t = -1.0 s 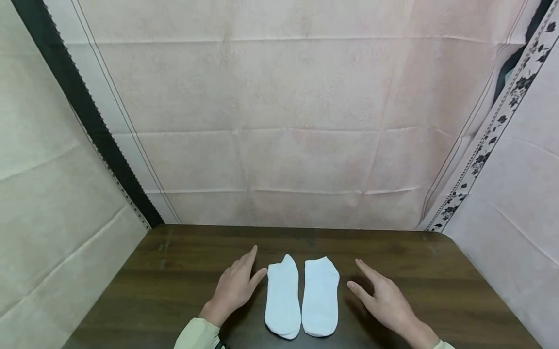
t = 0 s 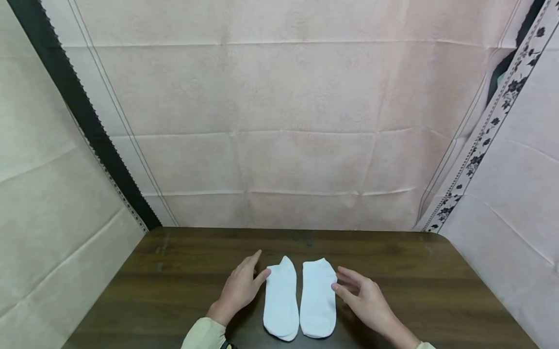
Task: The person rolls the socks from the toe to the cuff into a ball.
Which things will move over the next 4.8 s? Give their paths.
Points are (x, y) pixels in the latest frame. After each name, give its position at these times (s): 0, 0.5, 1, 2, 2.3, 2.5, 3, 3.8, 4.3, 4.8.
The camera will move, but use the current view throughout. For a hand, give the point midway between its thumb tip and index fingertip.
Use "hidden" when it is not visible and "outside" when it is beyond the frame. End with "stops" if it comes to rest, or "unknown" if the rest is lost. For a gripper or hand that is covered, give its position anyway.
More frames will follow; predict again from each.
left hand: (263, 261) (264, 259) (268, 259) (272, 268) (270, 272) (269, 275) (269, 272) (269, 273) (269, 271) (273, 268)
right hand: (331, 276) (319, 281) (308, 289) (291, 304) (290, 307) (290, 310) stops

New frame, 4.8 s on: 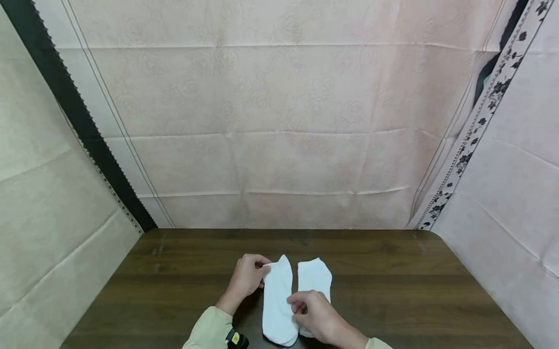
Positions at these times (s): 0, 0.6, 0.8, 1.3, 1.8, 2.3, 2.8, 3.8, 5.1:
white ankle sock: (278, 301) (283, 300) (287, 299) (298, 296) (306, 294) (311, 292) stops
left hand: (269, 267) (274, 264) (277, 265) (285, 263) (293, 261) (298, 259) (303, 259) (303, 262) (310, 304)
right hand: (288, 312) (292, 310) (295, 309) (307, 304) (315, 301) (321, 299) (326, 299) (326, 305) (318, 321)

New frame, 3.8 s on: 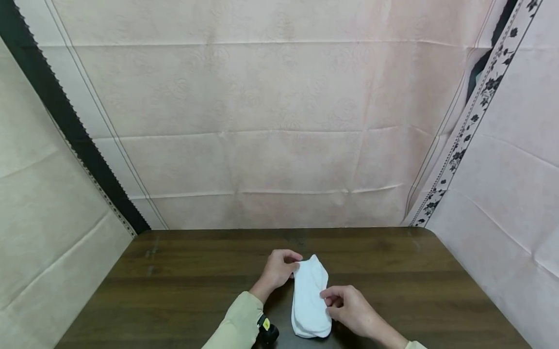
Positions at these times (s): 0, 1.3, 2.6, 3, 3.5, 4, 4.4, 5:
left hand: (299, 262) (305, 304) (306, 333) (306, 328) (307, 326) (309, 329) (306, 326) (305, 321)
right hand: (321, 305) (313, 321) (315, 337) (315, 334) (312, 331) (312, 327) (311, 329) (307, 329)

